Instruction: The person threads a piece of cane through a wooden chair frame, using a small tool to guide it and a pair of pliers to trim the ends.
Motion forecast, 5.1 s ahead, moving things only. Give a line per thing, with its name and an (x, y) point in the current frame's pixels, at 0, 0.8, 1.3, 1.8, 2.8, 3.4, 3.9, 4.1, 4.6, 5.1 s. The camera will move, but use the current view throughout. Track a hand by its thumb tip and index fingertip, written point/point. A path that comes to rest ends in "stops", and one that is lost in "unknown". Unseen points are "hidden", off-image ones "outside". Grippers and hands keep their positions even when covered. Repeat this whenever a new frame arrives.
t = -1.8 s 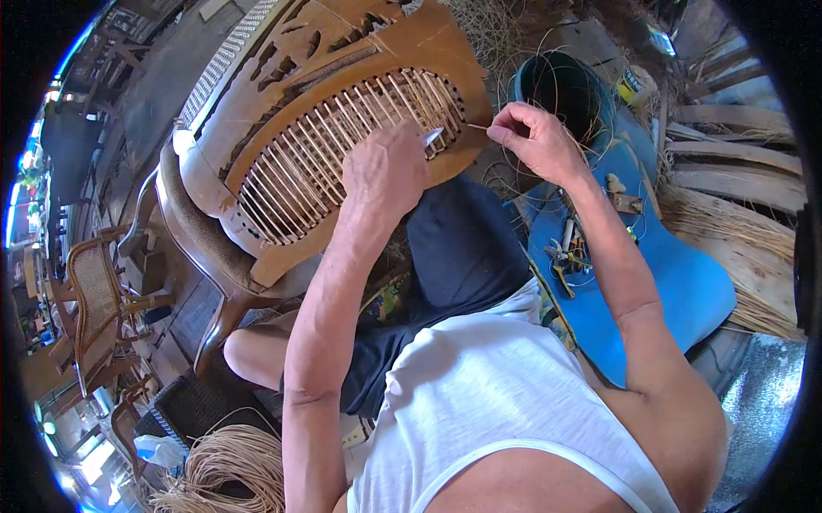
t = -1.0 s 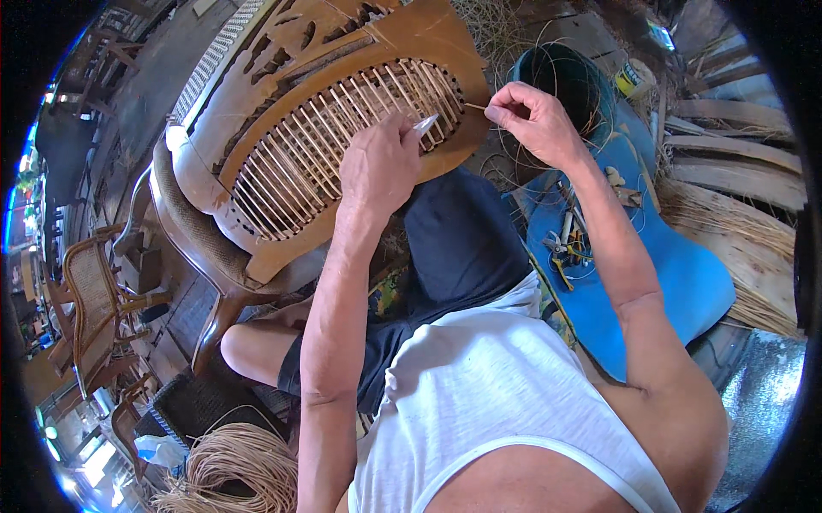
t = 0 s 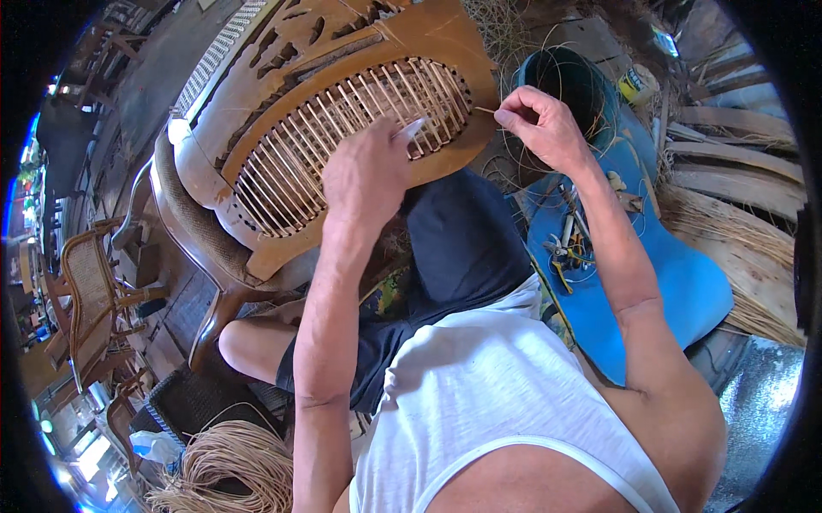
small pointed knife: (411, 130) (435, 126) (423, 113) (430, 127) (415, 101) (425, 114) (429, 116) (437, 126) stops
thin cane strand: (488, 110) (459, 96) (453, 77) (473, 96) (497, 103) (495, 108) (491, 108) (493, 108) (484, 118) (485, 119)
left hand: (404, 138)/(393, 140) (431, 131)/(420, 133) (422, 129)/(412, 136) (422, 135)/(416, 136) (410, 113)/(406, 103) (421, 122)/(418, 111) (429, 121)/(422, 111) (436, 131)/(431, 120) (431, 142)/(428, 128) (431, 139)/(430, 121)
right hand: (501, 117)/(506, 114) (469, 105)/(478, 102) (460, 89)/(471, 91) (481, 108)/(489, 108) (506, 117)/(512, 117) (502, 118)/(509, 120) (501, 119)/(507, 120) (503, 120)/(510, 121) (496, 128)/(501, 126) (496, 130)/(501, 126)

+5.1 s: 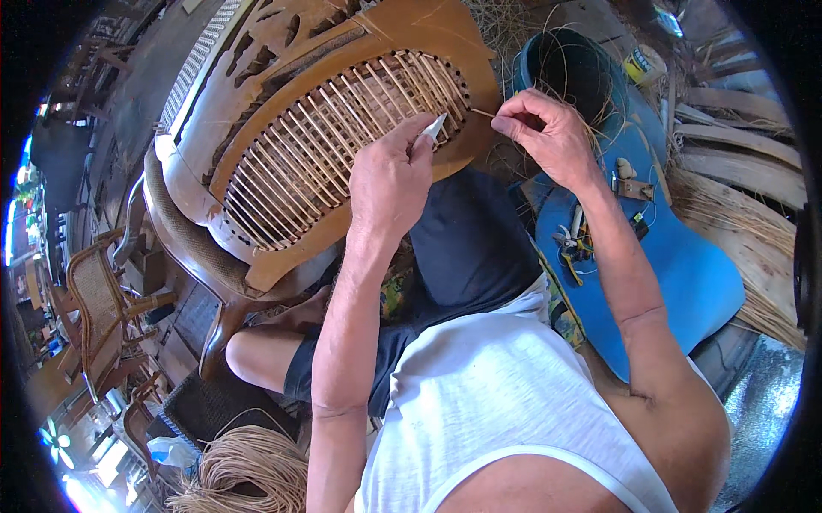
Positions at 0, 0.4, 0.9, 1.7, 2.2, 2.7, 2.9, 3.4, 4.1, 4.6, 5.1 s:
small pointed knife: (433, 128) (439, 124) (436, 123) (391, 199) (359, 153) (395, 83) (393, 81) (380, 97) (369, 110) (357, 116) (370, 113)
thin cane strand: (485, 113) (470, 115) (464, 112) (456, 126) (461, 125) (460, 126) (463, 129) (466, 130) (462, 123) stops
left hand: (426, 139)/(424, 119) (433, 133)/(421, 130) (432, 132)/(420, 133) (408, 180)/(387, 194) (393, 134)/(384, 154) (419, 94)/(405, 109) (416, 95)/(405, 110) (415, 101)/(406, 116) (407, 105)/(396, 123) (399, 109)/(392, 125) (399, 114)/(383, 124)
right hand: (498, 125)/(503, 121) (483, 125)/(490, 118) (480, 118)/(486, 114) (485, 124)/(492, 110) (500, 129)/(508, 123) (488, 140)/(497, 133) (488, 143)/(497, 137) (493, 146)/(497, 141) (489, 124)/(496, 118) (475, 121)/(484, 113) (486, 120)/(496, 114)

